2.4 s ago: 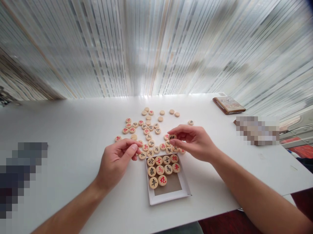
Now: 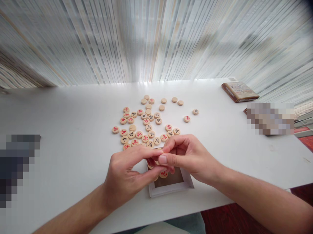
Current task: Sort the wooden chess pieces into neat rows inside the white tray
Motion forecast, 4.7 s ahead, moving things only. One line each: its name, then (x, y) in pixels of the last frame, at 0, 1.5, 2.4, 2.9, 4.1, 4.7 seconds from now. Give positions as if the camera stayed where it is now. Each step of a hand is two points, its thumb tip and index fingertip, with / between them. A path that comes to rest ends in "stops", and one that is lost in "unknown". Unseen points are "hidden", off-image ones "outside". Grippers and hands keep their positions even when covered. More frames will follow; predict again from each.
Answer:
round wooden chess piece with black 炮 character: (159, 158) (162, 162) (158, 151) (159, 151) (158, 151) (163, 157)
left hand: (165, 165)/(166, 158) (162, 169)/(170, 160) (155, 158)/(159, 144) (155, 158)/(161, 150) (156, 152)/(161, 148) (162, 163)/(172, 152)
right hand: (159, 169)/(166, 159) (163, 176)/(165, 162) (160, 169)/(157, 148) (159, 162)/(159, 150) (161, 159)/(156, 156) (158, 169)/(168, 163)

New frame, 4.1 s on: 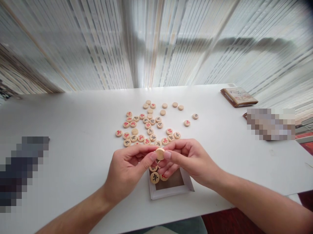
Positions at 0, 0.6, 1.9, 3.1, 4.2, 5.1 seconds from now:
round wooden chess piece with black 炮 character: (160, 153) (164, 159) (165, 164) (161, 157) (161, 156) (179, 156)
left hand: (158, 154)/(162, 150) (164, 165)/(173, 154) (166, 172)/(170, 159) (159, 166)/(165, 151) (159, 160)/(162, 149) (145, 145)/(147, 144)
right hand: (162, 160)/(158, 159) (159, 170)/(169, 166) (162, 171)/(167, 172) (165, 159)/(159, 163) (163, 162)/(157, 154) (180, 164)/(178, 159)

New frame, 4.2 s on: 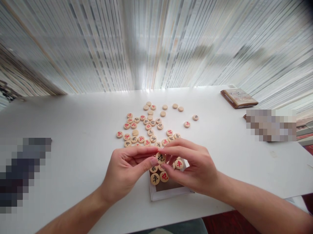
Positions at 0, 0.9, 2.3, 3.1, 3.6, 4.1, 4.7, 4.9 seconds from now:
round wooden chess piece with black 炮 character: (161, 157) (178, 158) (172, 176) stops
round wooden chess piece with black 炮 character: (160, 126) (160, 126) (160, 126) (160, 126) (160, 126) (160, 126) (165, 127) (190, 108)
left hand: (159, 161)/(161, 150) (145, 146)/(147, 145) (146, 148)/(149, 146) (122, 129)/(125, 129) (129, 134)/(132, 134) (132, 136)/(135, 137) (134, 138)/(138, 139) (134, 139)/(139, 139)
right hand: (163, 163)/(157, 155) (180, 165)/(177, 160) (177, 179)/(173, 182) (176, 116)/(176, 121) (175, 120)/(175, 126) (165, 125)/(167, 124) (164, 128)/(166, 127) (186, 109)/(187, 110)

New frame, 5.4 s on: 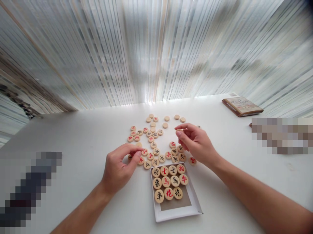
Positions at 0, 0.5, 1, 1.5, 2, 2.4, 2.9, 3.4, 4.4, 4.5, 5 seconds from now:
round wooden chess piece with black 炮 character: (179, 131) (168, 147) (163, 156) (162, 163) (164, 163) (164, 164) (164, 161) (168, 163) (166, 169) stops
left hand: (138, 150)/(142, 152) (152, 150)/(153, 146) (164, 158)/(166, 156) (163, 166)/(169, 158) (163, 166)/(167, 156) (163, 167)/(171, 161) (165, 166)/(167, 156) (164, 170)/(167, 160) (170, 175)/(171, 163) (171, 176)/(171, 164) (170, 179)/(175, 172)
right hand: (176, 131)/(175, 131) (165, 151)/(167, 148) (165, 160)/(164, 159) (162, 164)/(163, 168) (162, 167)/(163, 163) (160, 169)/(168, 167) (164, 158)/(161, 155) (162, 180)/(170, 168) (165, 170)/(173, 186) (165, 170)/(173, 186) (163, 175)/(177, 193)

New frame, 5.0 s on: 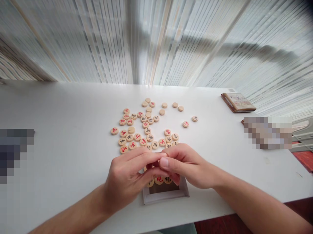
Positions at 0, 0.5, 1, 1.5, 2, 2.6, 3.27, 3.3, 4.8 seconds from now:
round wooden chess piece with black 炮 character: (164, 158) (163, 162) (158, 149) (159, 148) (158, 146) (160, 147) (161, 153) (161, 153) (165, 157)
left hand: (165, 167)/(171, 160) (169, 172)/(172, 156) (157, 155)/(162, 145) (163, 156)/(161, 141) (161, 154)/(159, 143) (161, 153)/(161, 142) (162, 160)/(168, 148) (162, 160)/(167, 147) (163, 162)/(171, 154)
right hand: (158, 163)/(170, 181) (159, 164)/(169, 180) (158, 157)/(157, 152) (161, 150)/(155, 145) (160, 154)/(160, 146) (158, 153)/(158, 152) (157, 154)/(161, 161) (157, 153)/(161, 161) (158, 168)/(167, 163)

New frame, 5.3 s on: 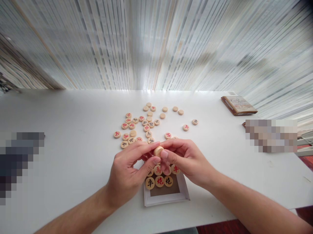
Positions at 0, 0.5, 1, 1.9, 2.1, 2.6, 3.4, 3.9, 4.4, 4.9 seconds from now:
round wooden chess piece with black 炮 character: (158, 151) (158, 150) (157, 149) (156, 154) (155, 154) (167, 164) (169, 181) stops
left hand: (158, 158)/(162, 143) (157, 157)/(160, 146) (154, 155)/(160, 145) (157, 150)/(157, 138) (156, 150)/(153, 138) (146, 144)/(150, 143) (149, 146)/(153, 146) stops
right hand: (159, 157)/(152, 153) (158, 155)/(157, 152) (159, 152)/(157, 151) (158, 162)/(155, 160) (157, 160)/(151, 152) (166, 172)/(165, 164) (172, 188)/(170, 181) (172, 188)/(170, 184) (173, 189)/(171, 186) (177, 188)/(173, 185)

